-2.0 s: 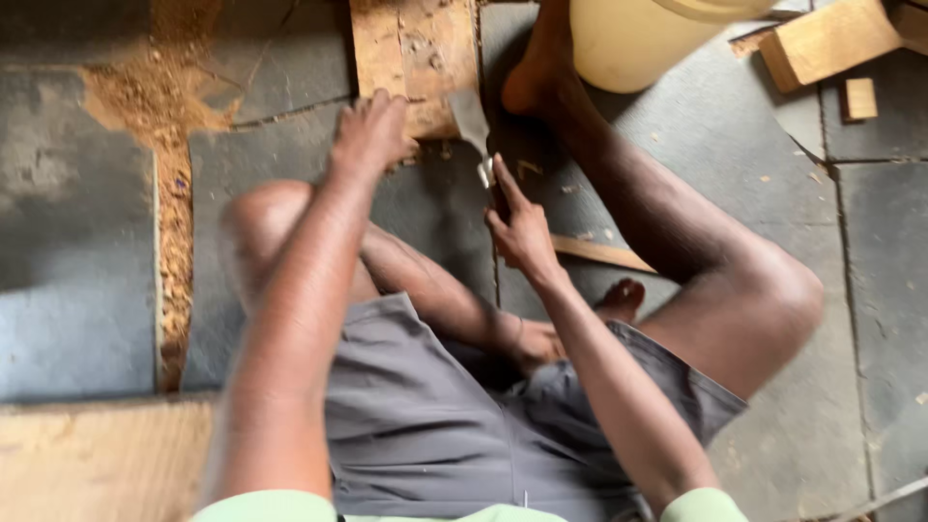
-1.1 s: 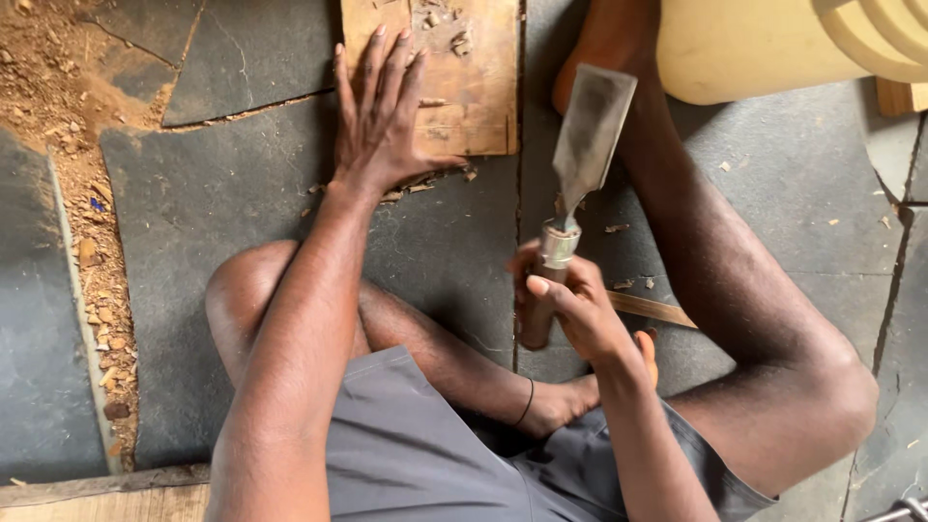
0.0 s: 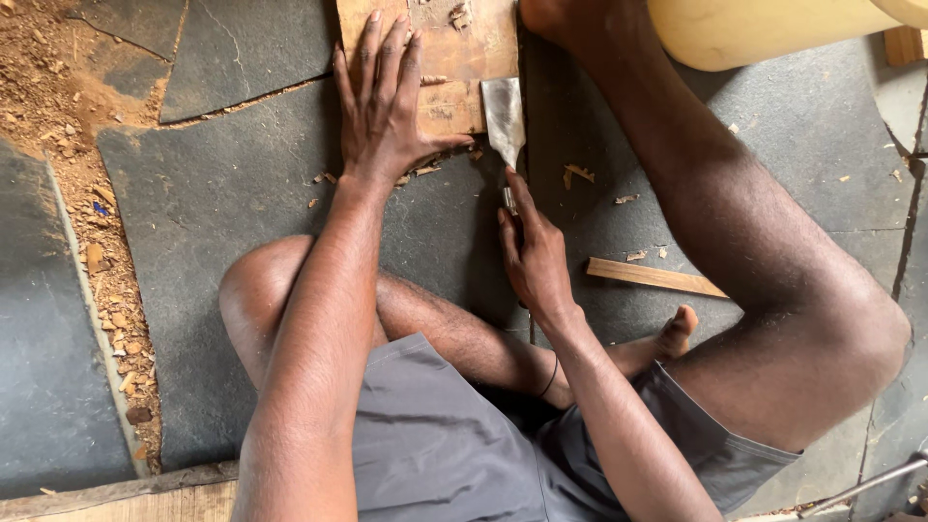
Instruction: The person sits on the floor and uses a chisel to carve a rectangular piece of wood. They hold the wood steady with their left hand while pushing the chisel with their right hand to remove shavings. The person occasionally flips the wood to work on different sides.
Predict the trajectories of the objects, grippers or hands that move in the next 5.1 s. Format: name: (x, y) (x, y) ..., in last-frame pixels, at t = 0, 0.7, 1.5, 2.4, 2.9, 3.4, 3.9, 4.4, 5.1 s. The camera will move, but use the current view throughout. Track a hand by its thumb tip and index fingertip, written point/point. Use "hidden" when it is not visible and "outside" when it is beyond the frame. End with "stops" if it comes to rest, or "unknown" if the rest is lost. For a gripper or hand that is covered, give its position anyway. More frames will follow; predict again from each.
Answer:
rectangular wooden board: (432, 49) (428, 60) (426, 50) (426, 60) (429, 69) (428, 68) (430, 64) (427, 63) (423, 55)
right hand: (502, 217)/(513, 166) (503, 218)/(515, 165) (497, 208)/(508, 154) (496, 205)/(507, 152) (495, 203)/(507, 150) (505, 234)/(531, 184) (500, 220)/(528, 170) stops

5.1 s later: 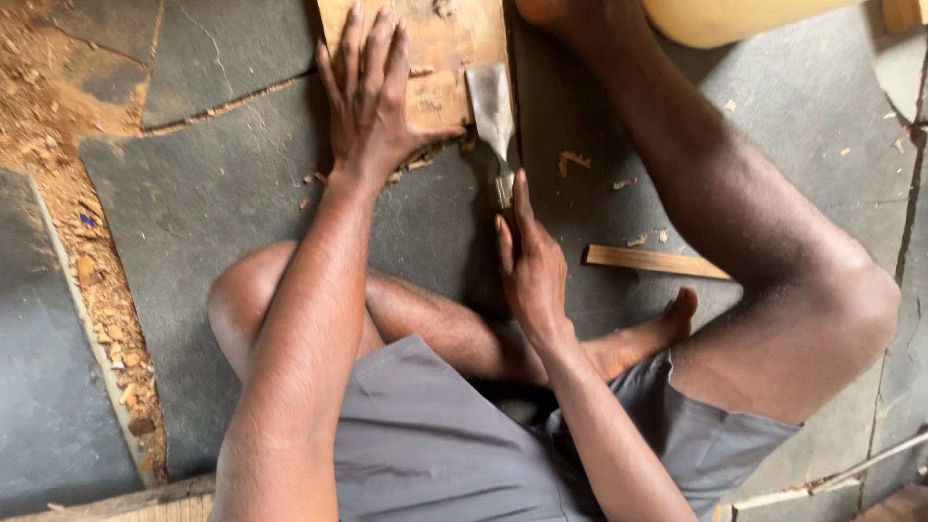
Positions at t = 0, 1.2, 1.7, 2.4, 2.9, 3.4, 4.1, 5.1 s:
wide metal chisel with wooden handle: (502, 157) (511, 152) (510, 153) (510, 148) (510, 139) (512, 147) (509, 136) (508, 152)
rectangular wooden board: (416, 46) (423, 45) (421, 46) (428, 59) (427, 40) (426, 43) (428, 68) (434, 53)
left hand: (460, 131)/(395, 17) (464, 135)/(401, 20) (465, 131)/(401, 16) (464, 129)/(406, 17) (469, 122)/(407, 10) (466, 128)/(403, 12) (466, 132)/(407, 26) (491, 148)/(414, 14)

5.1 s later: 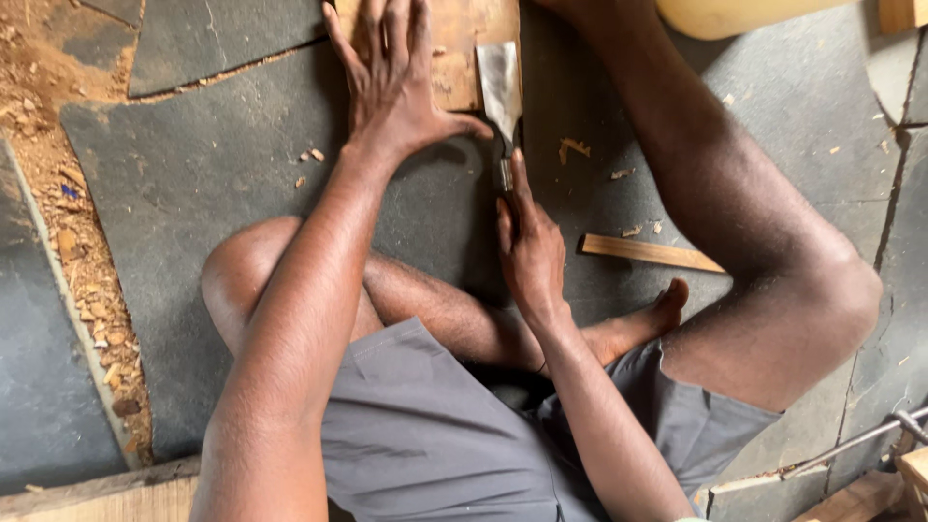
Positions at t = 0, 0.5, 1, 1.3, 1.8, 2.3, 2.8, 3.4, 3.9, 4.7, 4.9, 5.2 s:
wide metal chisel with wooden handle: (508, 141) (511, 139) (515, 135) (513, 133) (511, 126) (505, 98) (510, 129) stops
left hand: (490, 136)/outside (481, 121)/outside (487, 118)/outside (487, 128)/outside (489, 113)/outside (492, 102)/outside (491, 118)/outside (488, 104)/outside (491, 123)/(429, 1) (491, 116)/outside (498, 118)/outside (492, 110)/outside
right hand: (500, 206)/(523, 151) (504, 206)/(525, 151) (515, 206)/(533, 145) (510, 204)/(529, 144) (506, 196)/(527, 138) (501, 170)/(521, 107) (508, 198)/(525, 138) (507, 187)/(525, 126) (507, 199)/(524, 139) (505, 197)/(521, 136) (507, 195)/(524, 134) (507, 188)/(524, 124)

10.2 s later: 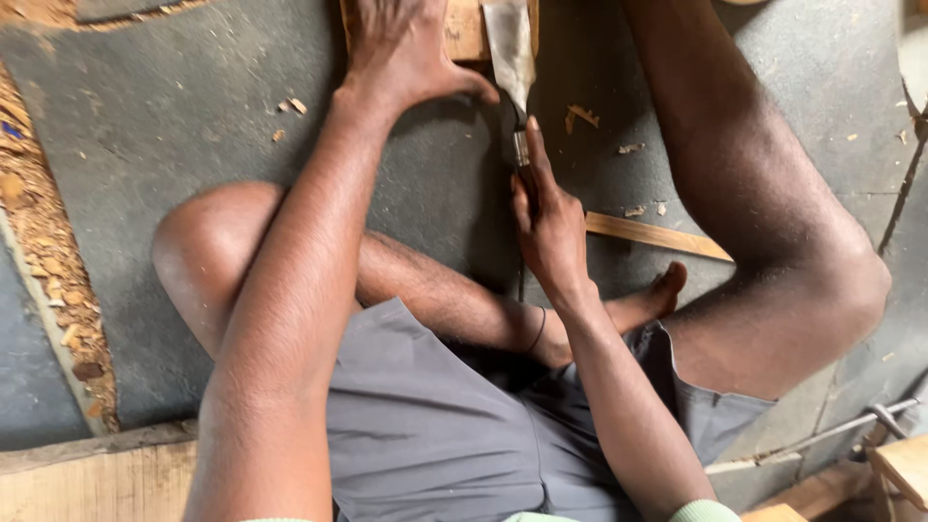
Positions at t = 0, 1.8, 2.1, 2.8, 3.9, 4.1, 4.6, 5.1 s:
wide metal chisel with wooden handle: (519, 113) (519, 84) (517, 79) (512, 59) (520, 100) (523, 107) (518, 102) (517, 94)
rectangular wooden board: hidden hidden hidden (456, 7) outside outside outside outside
right hand: (517, 184)/(542, 119) (514, 167)/(535, 101) (515, 156)/(539, 90) (508, 139)/(529, 72) (512, 177)/(537, 110) (511, 178)/(540, 110) (510, 175)/(536, 111) (509, 166)/(536, 101)

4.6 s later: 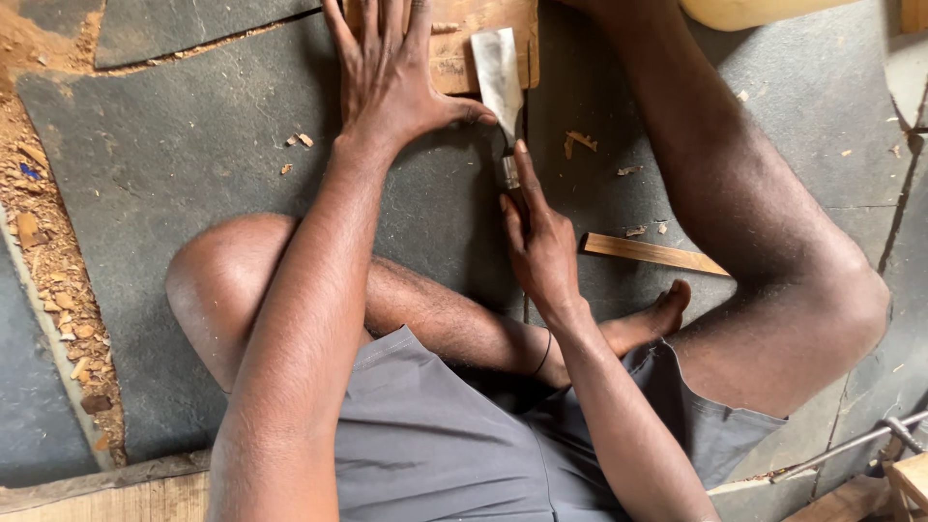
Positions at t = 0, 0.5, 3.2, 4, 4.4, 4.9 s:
wide metal chisel with wooden handle: (509, 135) (507, 127) (508, 138) (674, 168) (748, 120) (908, 148)
rectangular wooden board: (444, 32) (446, 37) (441, 43) (485, 132) (535, 49) outside
left hand: (493, 123)/outside (491, 114)/outside (463, 100)/outside (514, 242)/(490, 183) (565, 119)/(441, 57) (375, 14)/outside
right hand: (504, 203)/(526, 142) (502, 194)/(525, 133) (504, 204)/(526, 140) (636, 231)/(693, 179) (683, 190)/(759, 136) (806, 223)/(914, 166)

